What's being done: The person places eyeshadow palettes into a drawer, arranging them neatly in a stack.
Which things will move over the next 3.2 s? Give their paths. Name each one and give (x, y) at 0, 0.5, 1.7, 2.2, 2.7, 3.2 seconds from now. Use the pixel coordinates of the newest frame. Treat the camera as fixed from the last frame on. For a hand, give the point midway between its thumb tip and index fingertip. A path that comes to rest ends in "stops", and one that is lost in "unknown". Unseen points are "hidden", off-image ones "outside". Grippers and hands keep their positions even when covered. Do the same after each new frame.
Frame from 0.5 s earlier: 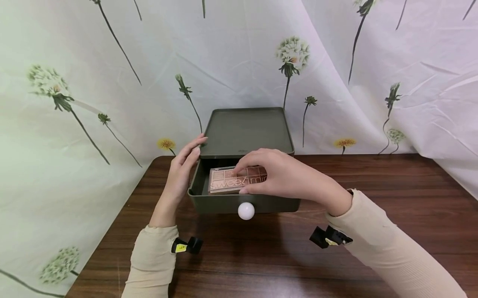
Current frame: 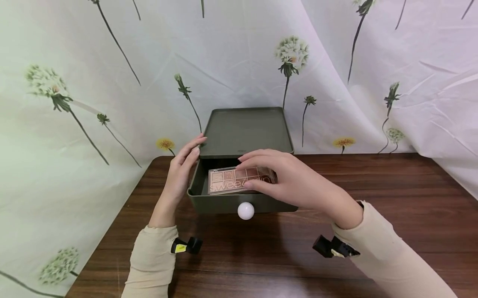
pink eyeshadow palette with clear lid: (240, 179) (240, 179) (240, 179) (241, 167) (242, 162) hidden
dark green drawer with white knob: (245, 197) (245, 197) (245, 195) (245, 182) (245, 173) (245, 167)
right hand: (232, 180) (233, 212) (233, 213) (233, 196) (233, 183) (234, 176)

